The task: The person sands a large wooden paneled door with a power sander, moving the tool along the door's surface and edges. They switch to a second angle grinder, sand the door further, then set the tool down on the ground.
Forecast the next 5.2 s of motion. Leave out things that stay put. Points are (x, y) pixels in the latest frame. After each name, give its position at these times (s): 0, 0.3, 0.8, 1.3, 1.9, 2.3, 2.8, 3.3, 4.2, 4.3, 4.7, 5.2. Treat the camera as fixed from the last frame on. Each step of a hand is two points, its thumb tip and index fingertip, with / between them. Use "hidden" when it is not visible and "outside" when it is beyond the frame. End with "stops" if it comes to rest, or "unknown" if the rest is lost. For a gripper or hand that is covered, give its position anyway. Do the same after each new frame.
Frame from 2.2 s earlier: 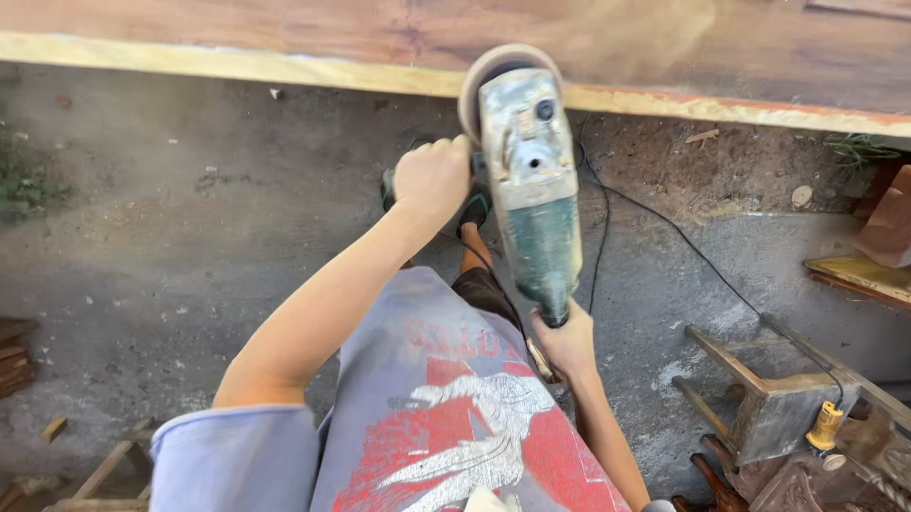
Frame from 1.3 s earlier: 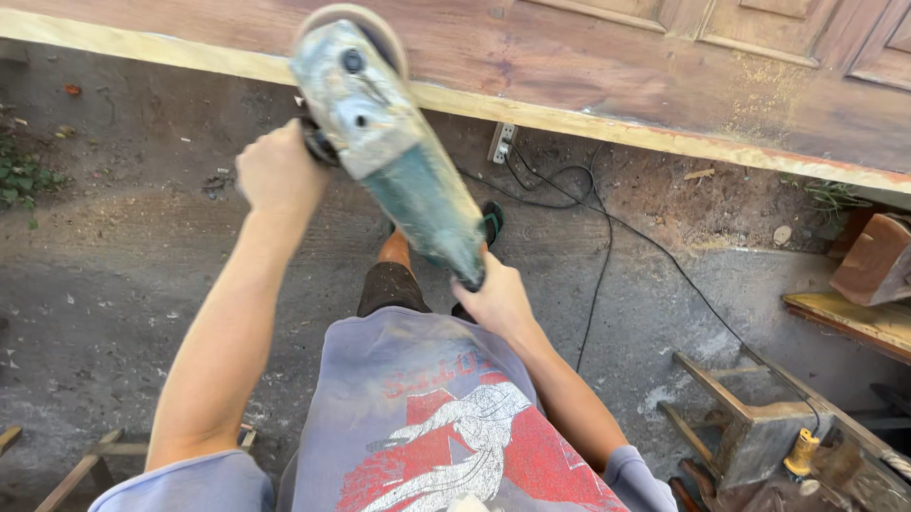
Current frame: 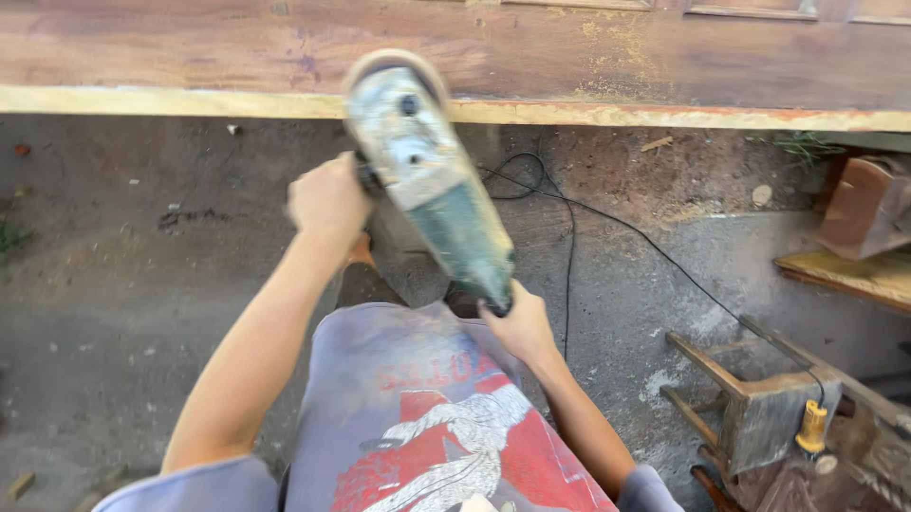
left hand: (363, 178)/(352, 174) (477, 174)/(477, 174) (351, 183)/(337, 181) (507, 183)/(501, 182) (486, 164)/(475, 165) (577, 178)/(573, 173) (544, 179)/(531, 176) (663, 168)/(657, 170) (412, 184)/(390, 185) (399, 189)/(386, 191) (478, 198)/(470, 197) (532, 185)/(530, 181)
right hand: (480, 302)/(492, 283) (551, 317)/(559, 309) (478, 300)/(490, 278) (607, 316)/(612, 303) (594, 300)/(600, 287) (648, 321)/(650, 312) (630, 308)/(637, 302) (692, 322)/(693, 322) (524, 305)/(532, 290) (523, 308)/(533, 293) (577, 325)/(583, 311) (603, 329)/(610, 314)

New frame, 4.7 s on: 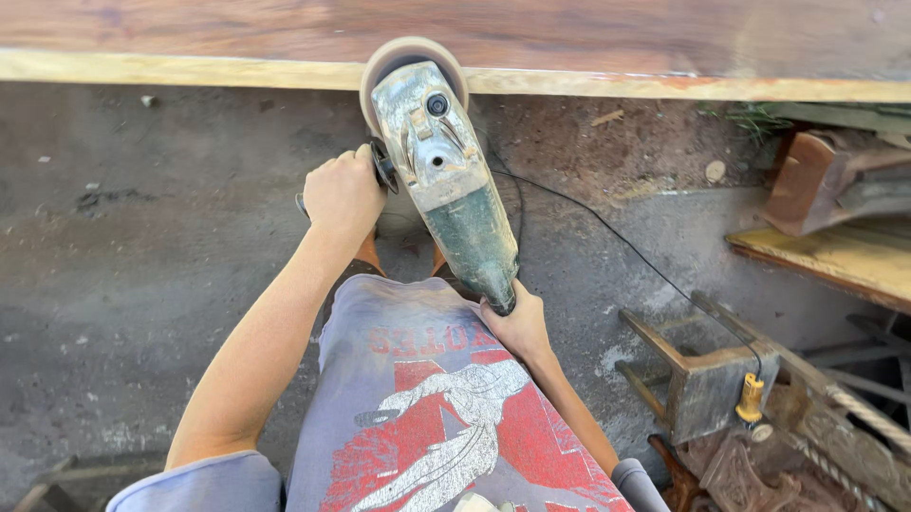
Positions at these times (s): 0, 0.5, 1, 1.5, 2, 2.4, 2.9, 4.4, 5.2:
left hand: (375, 168)/(366, 168) (430, 154)/(429, 150) (517, 136)/(511, 136) (356, 140)/(353, 137) (169, 137)/(166, 136) (277, 123)/(278, 126) (223, 137)/(221, 135) (7, 113)/(4, 114) (127, 121)/(96, 110)
right hand: (484, 300)/(493, 285) (511, 304)/(521, 287) (550, 295)/(554, 299) (460, 283)/(472, 276) (328, 277)/(345, 263) (396, 286)/(411, 277) (341, 293)/(356, 289) (191, 261)/(210, 247) (266, 270)/(288, 251)

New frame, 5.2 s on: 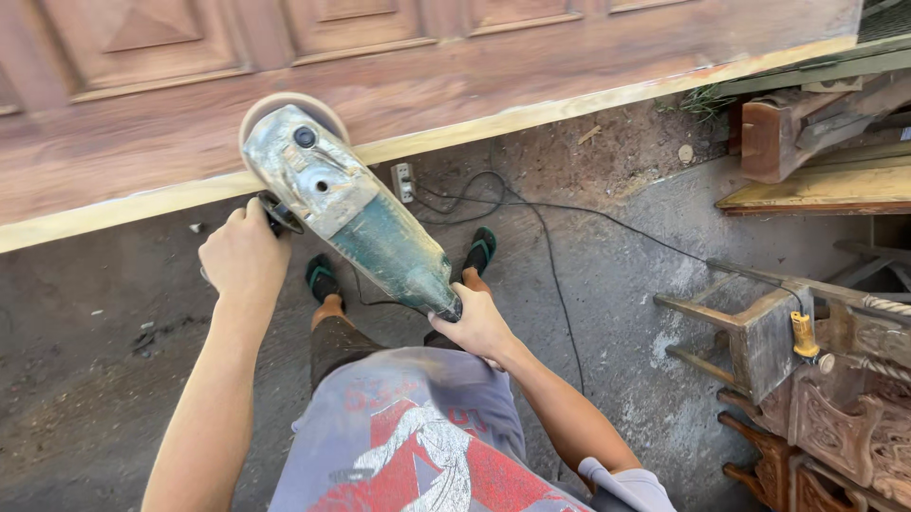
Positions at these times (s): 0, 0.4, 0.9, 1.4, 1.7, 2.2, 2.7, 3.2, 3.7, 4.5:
left hand: (282, 226)/(259, 223) (475, 165)/(468, 166) (520, 144)/(511, 148) (556, 168)/(550, 169) (635, 138)/(631, 140) (607, 157)/(589, 156) (690, 133)/(685, 133) (649, 136)/(641, 137) (714, 119)/(710, 118) (750, 113)/(747, 113)
right hand: (431, 316)/(438, 297) (587, 277)/(587, 267) (633, 251)/(631, 239) (676, 245)/(671, 232) (725, 233)/(717, 222) (706, 224)/(700, 212) (772, 225)/(766, 219) (749, 218)/(739, 205) (797, 216)/(790, 211) (817, 218)/(810, 214)

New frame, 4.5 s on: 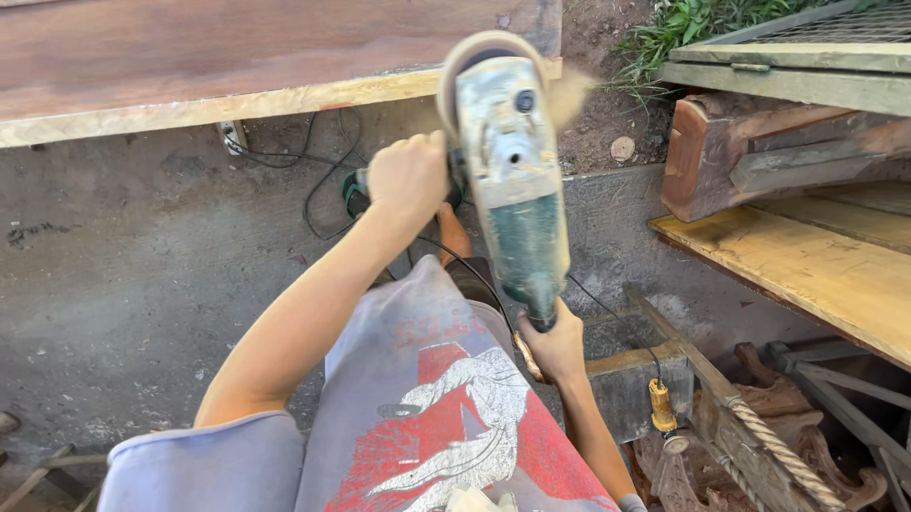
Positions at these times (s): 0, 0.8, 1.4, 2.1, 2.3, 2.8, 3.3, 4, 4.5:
left hand: (436, 157)/(434, 155) (458, 160)/(448, 153) (473, 137)/(470, 135) (486, 141)/(484, 137) (475, 131)/(472, 129) (469, 112)/(466, 106) (427, 132)/(425, 132) (285, 183)/(275, 186) (392, 152)/(390, 149)
right hand: (521, 313)/(533, 302) (539, 306)/(548, 292) (544, 298)/(553, 292) (555, 304)/(564, 293) (553, 294)/(561, 283) (554, 279)/(564, 269) (512, 293)/(522, 291) (419, 298)/(434, 275) (506, 291)/(516, 275)

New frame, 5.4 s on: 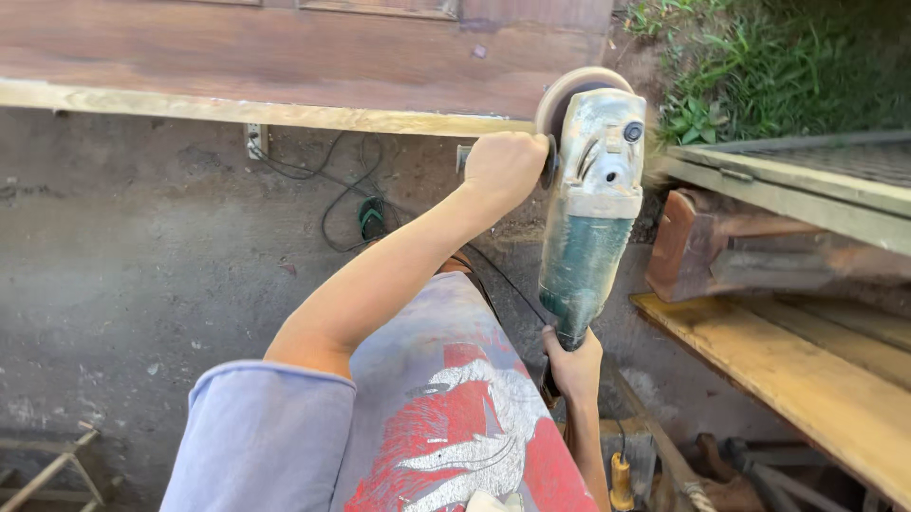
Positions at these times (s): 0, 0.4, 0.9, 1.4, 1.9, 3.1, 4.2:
left hand: (530, 153)/(526, 156) (418, 167)/(419, 166) (341, 186)/(333, 179) (452, 152)/(451, 149) (422, 160)/(412, 150) (125, 162)/(110, 164) (239, 174)/(230, 165)
right hand: (547, 329)/(552, 334) (492, 321)/(505, 314) (456, 313)/(467, 296) (521, 316)/(530, 311) (512, 311)/(522, 299) (261, 276)/(288, 241) (370, 308)/(387, 291)

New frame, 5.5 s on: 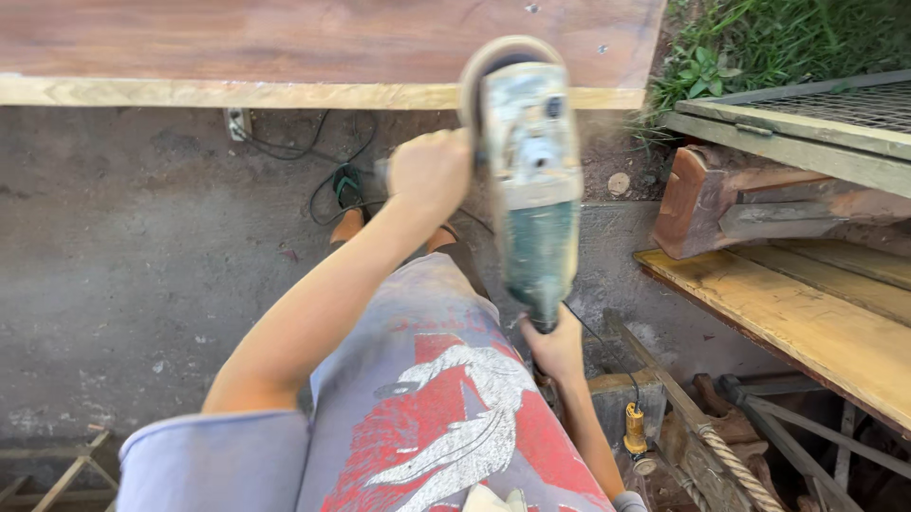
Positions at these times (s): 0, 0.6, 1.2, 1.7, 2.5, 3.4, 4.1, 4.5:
left hand: (459, 150)/(456, 151) (496, 143)/(493, 143) (491, 141)/(487, 135) (471, 150)/(468, 147) (192, 161)/(192, 157) (326, 151)/(324, 147) (313, 166)/(308, 163) (436, 123)/(432, 118)
right hand: (522, 315)/(529, 311) (540, 316)/(549, 310) (535, 315)/(543, 309) (530, 311)/(540, 308) (345, 295)/(360, 275) (417, 316)/(430, 312) (419, 316)/(429, 300) (479, 299)/(483, 302)

